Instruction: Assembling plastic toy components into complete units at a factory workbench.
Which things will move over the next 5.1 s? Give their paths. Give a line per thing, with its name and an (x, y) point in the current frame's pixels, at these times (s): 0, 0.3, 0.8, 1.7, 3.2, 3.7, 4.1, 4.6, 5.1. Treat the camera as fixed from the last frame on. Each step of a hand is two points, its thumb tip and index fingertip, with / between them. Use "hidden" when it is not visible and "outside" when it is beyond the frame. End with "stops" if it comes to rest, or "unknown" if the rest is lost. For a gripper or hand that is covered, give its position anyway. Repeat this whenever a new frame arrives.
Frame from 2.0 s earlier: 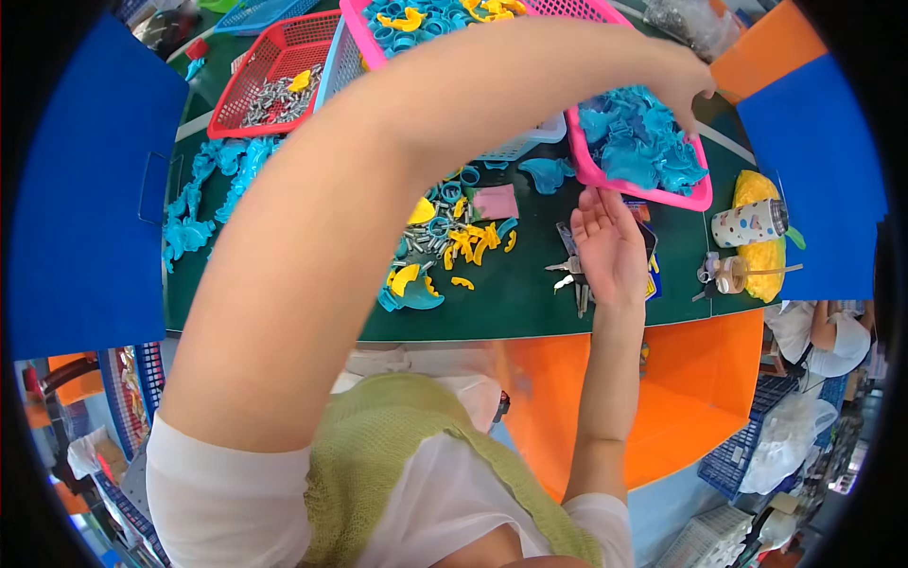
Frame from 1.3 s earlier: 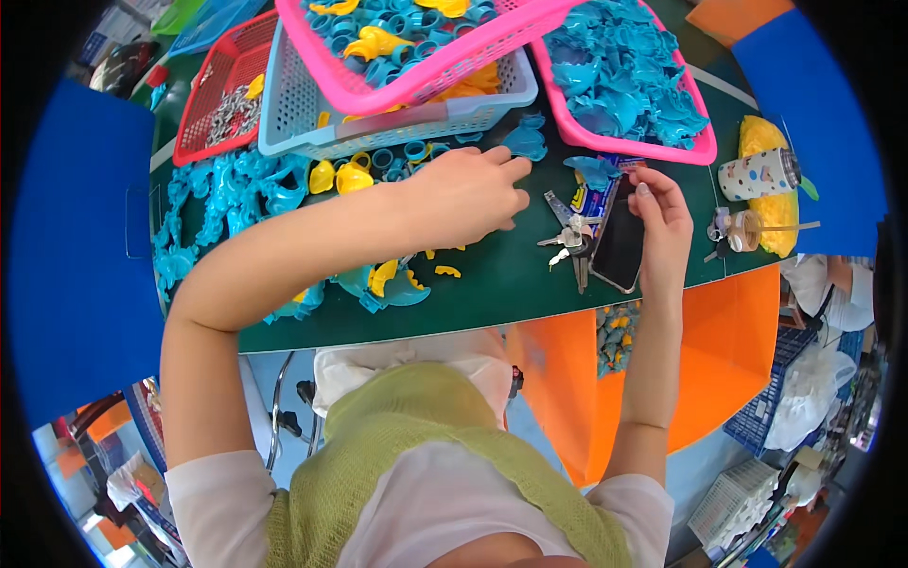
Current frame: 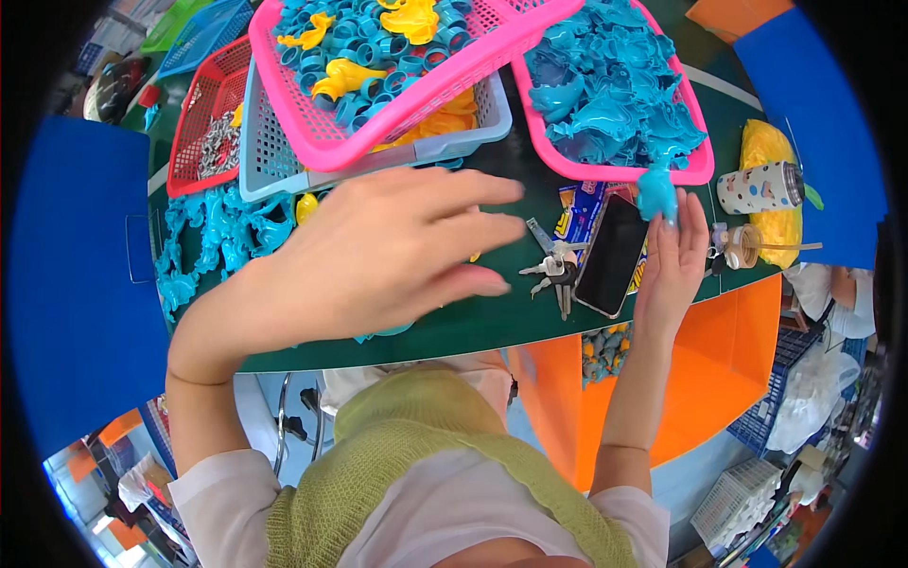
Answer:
pink basket of teal toy shells: (613, 92) (613, 92) (613, 92) (613, 92) (660, 16) hidden hidden (86, 218) (132, 202)
teal toy shell: (657, 192) (636, 176) (633, 285) (680, 221) hidden hidden hidden hidden hidden
left hand: (481, 283)/(503, 232) (383, 322)/(389, 275) (220, 325)/(203, 296) (190, 283)/(164, 267) (172, 309)/(165, 292) (177, 296)/(173, 280) (115, 270)/(129, 225) (80, 287)/(92, 251) (107, 291)/(118, 264)
right hand: (666, 220)/(687, 193) (627, 184)/(654, 167) (615, 168)/(635, 151) (733, 216)/(745, 201) (690, 80)/(673, 77) unknown

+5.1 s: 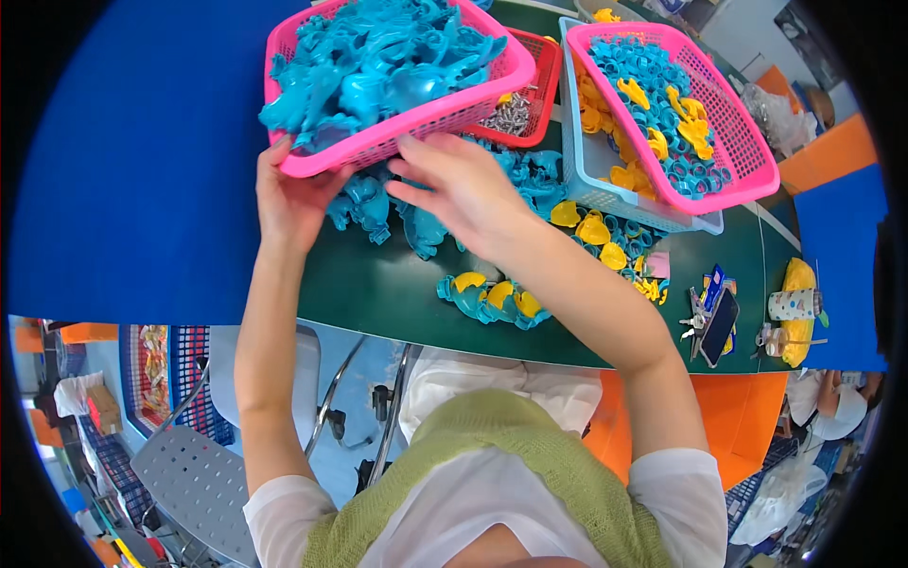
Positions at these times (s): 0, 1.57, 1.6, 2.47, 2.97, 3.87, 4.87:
pink basket of teal toy shells: (390, 78) (418, 62) stops
shallow pink mesh basket: (671, 116) (671, 116) (671, 116) (715, 67) (604, 3) (593, 24) (586, 17)
bunch of yellow plastic parts: (691, 122) (694, 127) (692, 126) (795, 162) hidden hidden hidden
small yellow plastic part: (633, 92) (633, 92) (633, 92) (633, 92) (633, 92) outside outside
curved yellow plastic part: (658, 143) (658, 143) (658, 143) (671, 46) outside (552, 42) (545, 21)
heap of teal plastic rings: (657, 114) (657, 114) (657, 114) (698, 55) (577, 7) (580, 34) (567, 22)
left hand: (281, 141)/(309, 125) (493, 225)/(492, 186) (547, 222)/(545, 178) (637, 36)/(644, 32) outside (525, 40)/(522, 34) (525, 28)/(522, 30)
right hand: (414, 136)/(406, 140) (699, 134)/(691, 107) (700, 134)/(692, 108) (791, 152)/(792, 145) (683, 91)/(687, 67) outside (542, 28)/outside

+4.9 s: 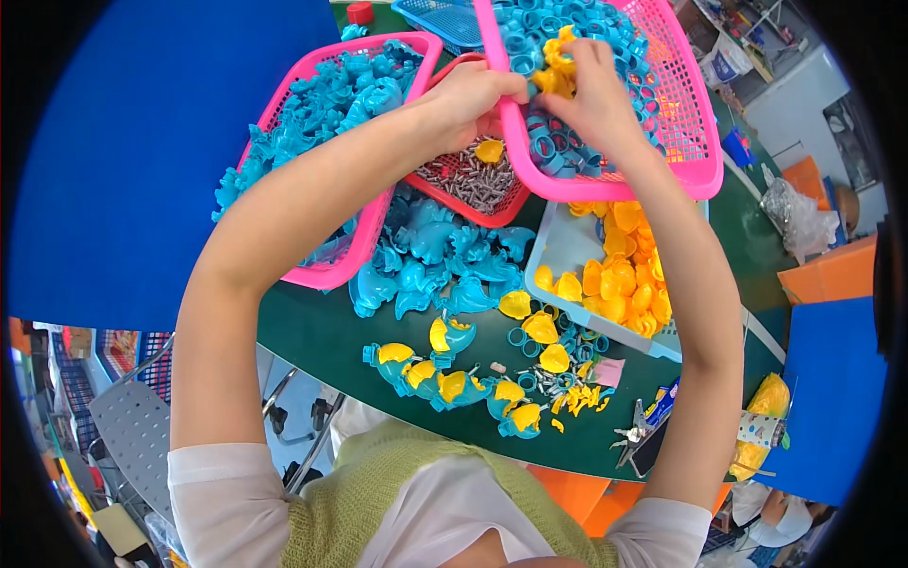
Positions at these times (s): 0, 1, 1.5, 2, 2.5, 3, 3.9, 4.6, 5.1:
shallow pink mesh basket: (603, 85) (575, 63) (574, 38) (544, 20) (566, 33) (539, 35) (522, 20) (602, 66) (594, 68)
curved yellow plastic part: (553, 81) (549, 64) (721, 114) hidden hidden hidden hidden hidden hidden
yellow plastic cap: (490, 151) (490, 151) (490, 151) (490, 151) (468, 155) hidden hidden hidden hidden
heap of teal plastic rings: (582, 85) (555, 70) (558, 41) (525, 12) (546, 27) (523, 34) (491, 22) (581, 59) (589, 66)
left hand: (523, 89)/(521, 89) (499, 57)/(495, 53) (493, 24)/(495, 16) outside outside outside (395, 17)/(395, 14) (488, 40)/(488, 36) (517, 49)/(506, 51)
right hand: (549, 88)/(566, 49) (630, 55)/(633, 28) (730, 113)/(731, 99) (510, 150)/(509, 137) (474, 155)/(474, 146) (598, 184)/(591, 167) (457, 156)/(454, 135) (700, 126)/(676, 110) (631, 123)/(652, 107)

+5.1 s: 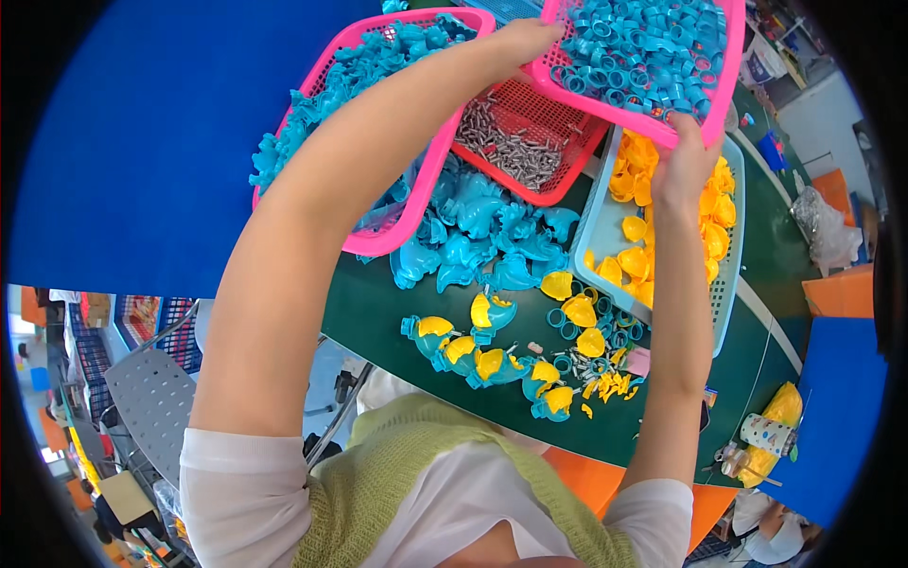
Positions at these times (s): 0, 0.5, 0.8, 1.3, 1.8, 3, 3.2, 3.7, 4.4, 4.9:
shallow pink mesh basket: (638, 57) (617, 66) (596, 77) (585, 73) (602, 70) (728, 139) (776, 231) (768, 326) (714, 382) (714, 382)
heap of teal plastic rings: (636, 54) (610, 66) (567, 78) (567, 76) (533, 101) (530, 125) (530, 125) (530, 125) hidden hidden
left hand: (566, 32)/(552, 33) (588, 24)/(558, 22) (578, 51)/(572, 69) (577, 89)/(566, 76) (558, 81)/(547, 74) (534, 78)/(537, 75) (561, 84)/(563, 77) (526, 279)/(549, 258) (422, 343)/(433, 332) (485, 331)/(497, 313)
right hand: (677, 114)/(697, 101) (635, 101)/(688, 105) (593, 89)/(666, 111) (626, 54)/(643, 72) (597, 69)/(660, 62) (816, 232)/(806, 196) (839, 331)/(836, 301) (793, 401)/(786, 383) (674, 399)/(675, 382) (604, 390)/(603, 373)

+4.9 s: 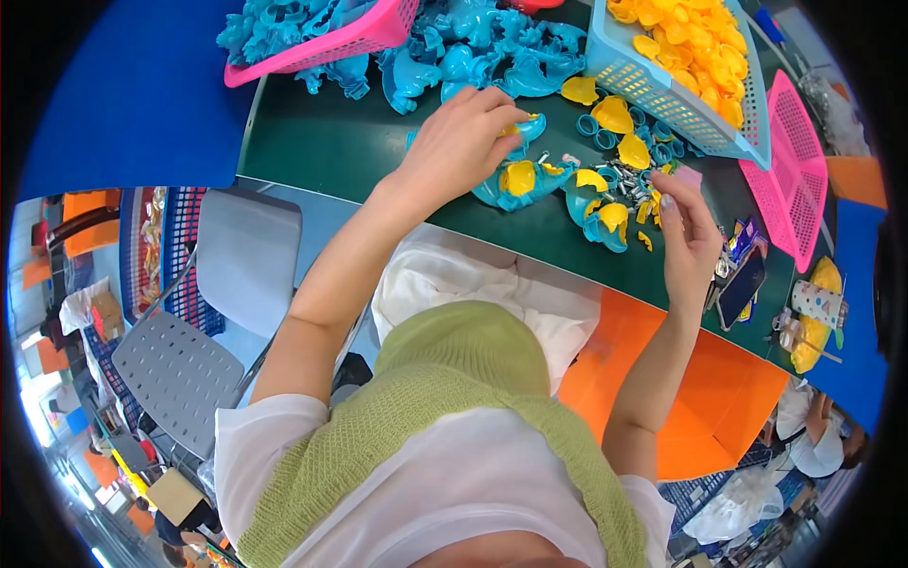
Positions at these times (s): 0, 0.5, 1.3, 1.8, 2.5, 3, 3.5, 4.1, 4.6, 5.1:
teal toy dinosaur body: hidden hidden (551, 63) (552, 229) (552, 222) (510, 194) (545, 218) (549, 230) (545, 234) (530, 234)
small metal pin: hidden hidden hidden hidden hidden (541, 215) (584, 246) (586, 249) (578, 255) (557, 257)
left hand: (512, 142)/(522, 119) (436, 106)/(439, 93) (534, 67)/(531, 49) (541, 234)/(551, 179) (539, 202)/(546, 194) (481, 177)/(492, 155) (544, 256)/(536, 186) (545, 270)/(535, 200) (542, 274)/(534, 208) (538, 258)/(529, 209)
right hand: (667, 202)/(661, 183) (626, 140)/(624, 122) (664, 223)/(665, 207) (632, 195)/(639, 190) (643, 223)/(649, 215) (547, 246)/(551, 220) (587, 259)/(594, 243) (598, 258)/(588, 247) (586, 263)/(582, 251) (559, 266)/(561, 256)

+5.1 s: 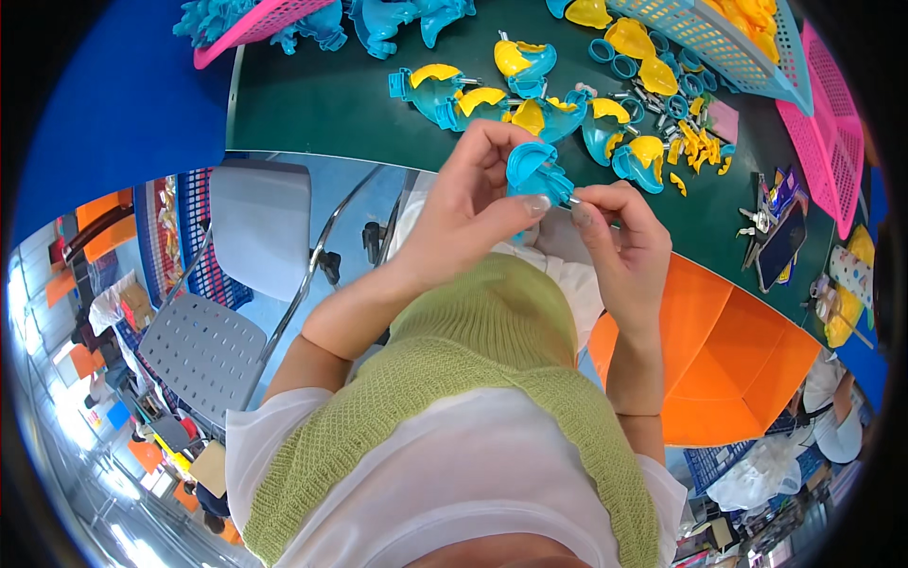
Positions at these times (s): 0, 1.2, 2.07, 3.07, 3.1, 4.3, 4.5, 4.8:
teal toy dinosaur body: (538, 176) (455, 153) (549, 152) (565, 186) (563, 186) (553, 160) (550, 147) (552, 151)
small metal pin: (573, 202) (465, 99) (580, 99) (596, 121) (596, 121) (611, 135) stops
small yellow curved strip: hidden hidden (706, 149) (603, 164) (600, 164) (593, 174) stops
yellow plastic cap: (658, 77) (658, 77) (658, 77) (658, 77) (658, 77) (658, 77) (650, 85) (685, 75)
left hand: (549, 204)/(534, 147) (477, 201)/(449, 102) (558, 207)/(533, 93) (581, 238)/(571, 118) (580, 237)/(569, 117) (562, 210)/(554, 107) (557, 192)/(539, 96) (556, 198)/(545, 106)
right hand: (577, 213)/(578, 201) (636, 68)/(634, 44) (696, 141)/(700, 133) (608, 197)/(626, 181) (603, 198)/(621, 180) (695, 91)/(704, 81) (666, 87)/(680, 74) (699, 93)/(705, 88)

